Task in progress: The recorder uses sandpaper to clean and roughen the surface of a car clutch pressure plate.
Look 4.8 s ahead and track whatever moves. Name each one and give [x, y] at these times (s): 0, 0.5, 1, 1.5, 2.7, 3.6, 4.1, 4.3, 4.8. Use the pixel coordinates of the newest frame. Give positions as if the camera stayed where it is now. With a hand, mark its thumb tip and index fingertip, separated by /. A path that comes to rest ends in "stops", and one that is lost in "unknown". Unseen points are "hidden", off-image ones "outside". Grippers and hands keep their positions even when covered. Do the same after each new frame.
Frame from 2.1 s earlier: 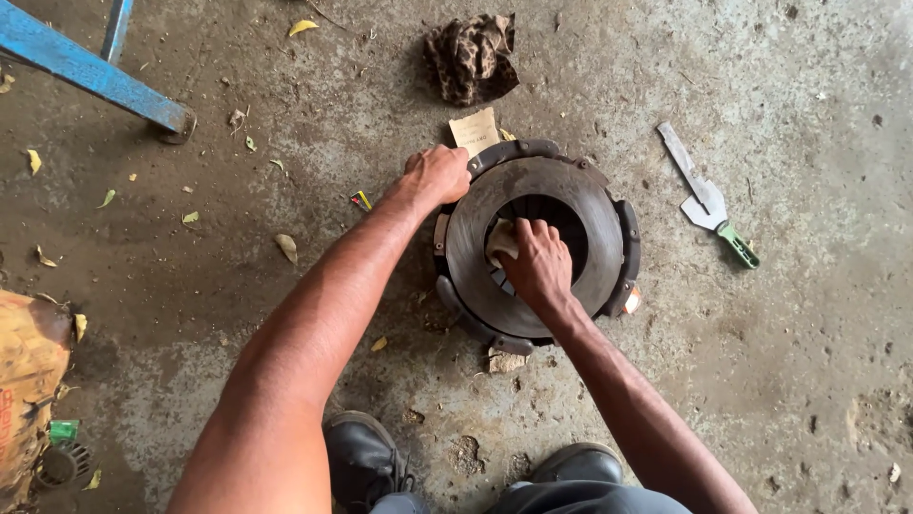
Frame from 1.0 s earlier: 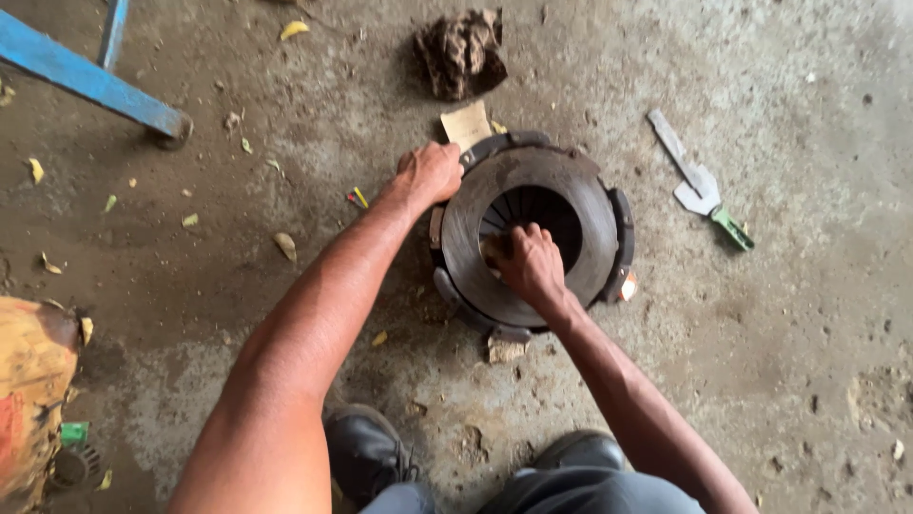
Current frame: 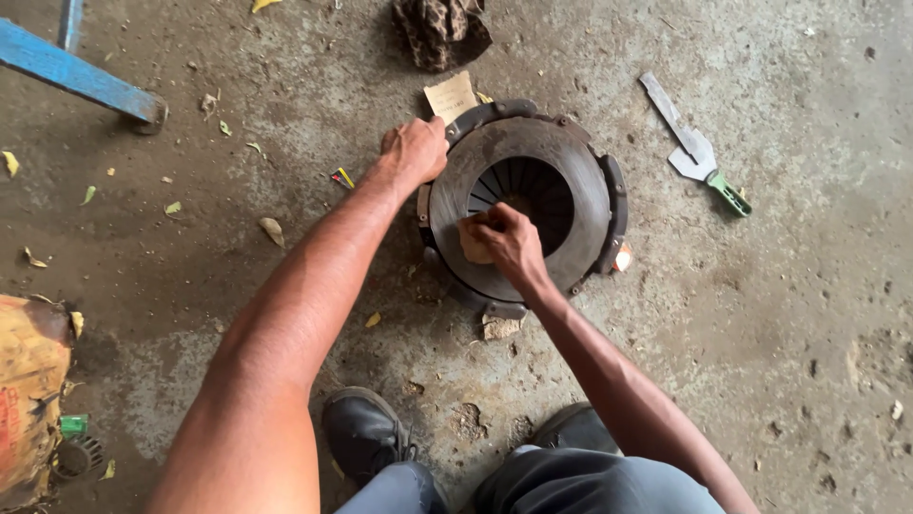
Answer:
worn brown piece of sandpaper: [476, 238] [472, 238] [468, 224] [453, 207] [459, 201] [467, 208] [474, 224] [469, 199] [468, 196]
left hand: [444, 143]/[433, 135] [441, 148]/[431, 143] [441, 149]/[435, 143] [436, 152]/[431, 149] [419, 167]/[424, 154] [441, 146]/[433, 137] [441, 148]/[436, 136] [445, 158]/[433, 143] [443, 164]/[430, 148]
right hand: [474, 226]/[480, 223] [471, 222]/[484, 220] [459, 207]/[477, 209] [452, 197]/[467, 195] [458, 191]/[473, 193] [464, 197]/[483, 198] [470, 206]/[489, 206] [466, 186]/[483, 190] [467, 182]/[483, 185]

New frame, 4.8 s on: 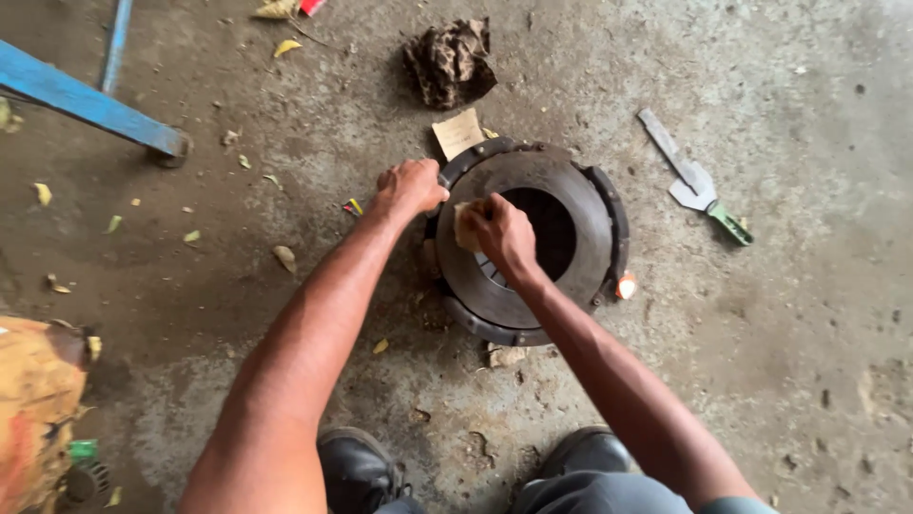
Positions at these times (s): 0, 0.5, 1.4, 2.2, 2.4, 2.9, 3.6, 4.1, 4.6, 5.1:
round metal clutch pressure plate: [526, 238] [516, 241] [521, 213] [508, 224] [503, 222] [508, 222] [523, 241] [513, 215] [514, 221] [518, 224]
worn brown piece of sandpaper: [468, 226] [481, 275] [526, 276] [515, 260] [498, 259] [487, 277] [471, 249] [497, 273] [497, 284] [466, 268]
left hand: [444, 194]/[431, 179] [416, 247]/[404, 246] [554, 190]/[582, 126] [528, 180]/[549, 125] [473, 172]/[478, 127] [422, 200]/[427, 181] [447, 175]/[450, 166] [475, 186]/[487, 173] [446, 183]/[462, 153] [441, 191]/[425, 178]
right hand: [466, 212]/[482, 214] [471, 263]/[490, 263] [525, 265]/[537, 271] [513, 246]/[525, 252] [496, 244]/[503, 248] [479, 265]/[492, 255] [474, 241]/[486, 240] [492, 260]/[508, 258] [492, 271]/[508, 274] [464, 261]/[481, 258]

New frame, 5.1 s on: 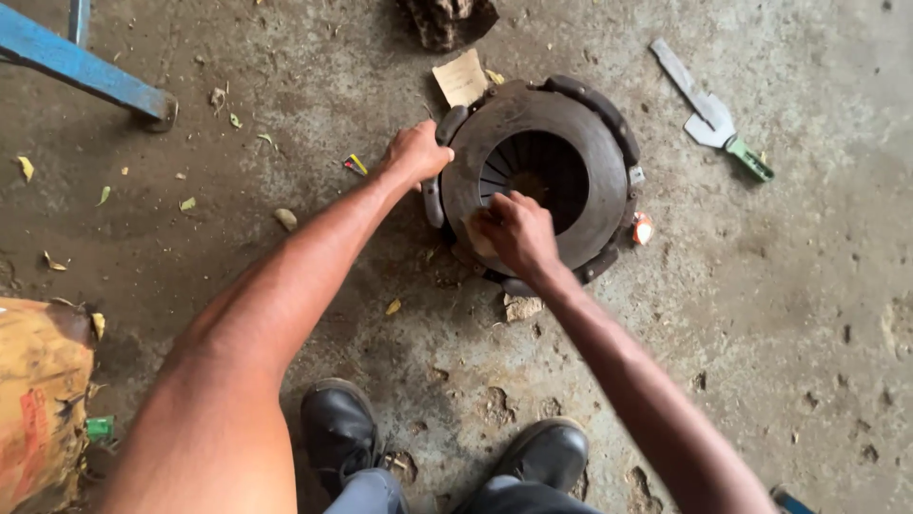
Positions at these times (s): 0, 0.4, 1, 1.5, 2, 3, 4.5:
worn brown piece of sandpaper: [479, 233] [480, 242] [464, 236] [478, 248] [479, 238] [467, 241] [477, 273]
left hand: [449, 152]/[432, 140] [454, 155]/[439, 145] [456, 157]/[441, 146] [449, 146]/[439, 160] [450, 143]/[441, 163] [452, 139]/[439, 140] [449, 148]/[447, 135]
right hand: [477, 224]/[495, 221] [476, 234]/[489, 228] [462, 222]/[477, 221] [475, 234]/[490, 232] [475, 223]/[490, 222] [464, 225]/[482, 222] [465, 261]/[477, 258]

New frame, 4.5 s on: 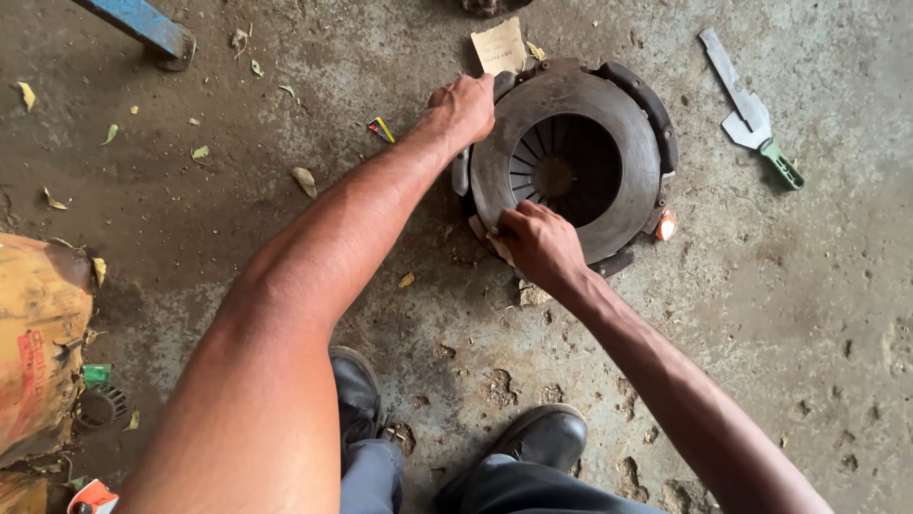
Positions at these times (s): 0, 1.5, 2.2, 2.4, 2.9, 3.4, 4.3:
worn brown piece of sandpaper: [501, 244] [544, 256] [501, 217] [558, 252] [559, 255] [546, 246] [490, 182]
right hand: [490, 230]/[502, 228] [528, 247]/[539, 240] [495, 205]/[510, 203] [545, 240]/[560, 236] [548, 244]/[561, 240] [536, 228]/[552, 227] [488, 167]/[508, 164]

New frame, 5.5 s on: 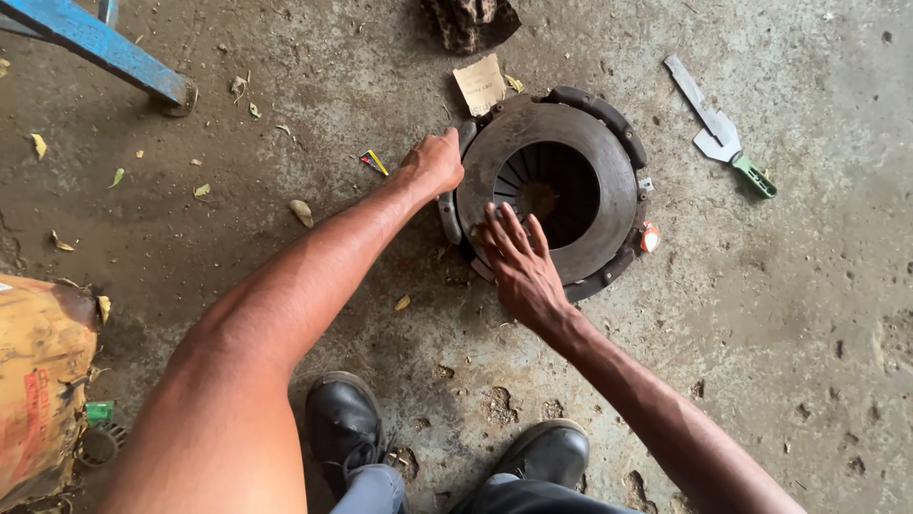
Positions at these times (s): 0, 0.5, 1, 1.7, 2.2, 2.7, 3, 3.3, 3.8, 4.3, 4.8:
worn brown piece of sandpaper: [484, 237] [483, 242] [476, 228] [464, 195] [463, 195] [461, 206] [455, 198] [456, 222] [454, 201] [475, 191] [476, 187]
right hand: [513, 269]/[478, 226] [512, 277]/[476, 231] [502, 263]/[466, 217] [487, 230]/[462, 184] [472, 216]/[459, 172] [473, 229]/[460, 183] [472, 217]/[461, 184] [469, 245]/[459, 206] [476, 235]/[461, 190] [492, 227]/[478, 189] [488, 217]/[480, 178]

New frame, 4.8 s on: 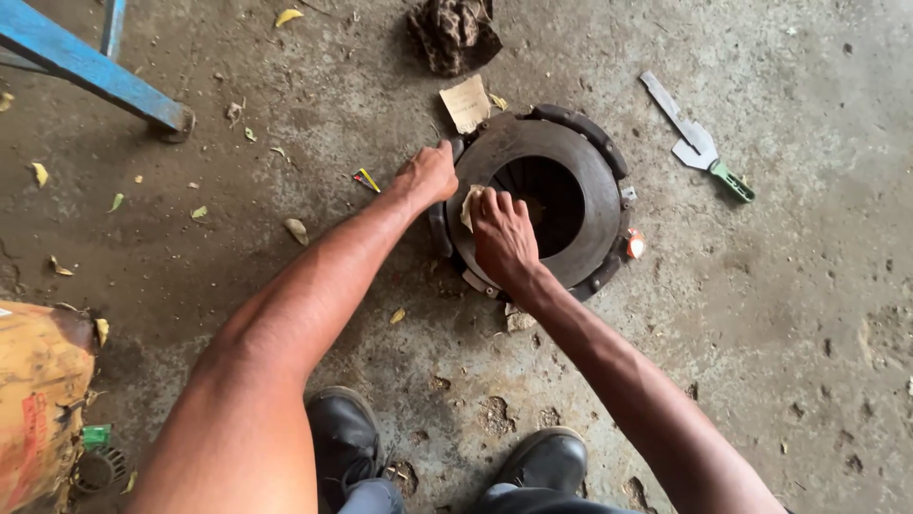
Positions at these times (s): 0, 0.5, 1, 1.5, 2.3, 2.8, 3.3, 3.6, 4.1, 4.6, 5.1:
worn brown piece of sandpaper: [472, 206] [475, 216] [476, 237] [463, 259] [466, 216] [470, 225] [474, 238] [467, 197] [462, 196] [458, 197] [452, 226]
right hand: [485, 234]/[475, 196] [487, 245]/[481, 201] [485, 255]/[483, 205] [480, 280]/[467, 232] [497, 245]/[463, 193] [503, 247]/[468, 197] [512, 254]/[477, 212] [493, 217]/[462, 178] [484, 220]/[459, 178] [481, 219]/[454, 175] [467, 239]/[454, 193]

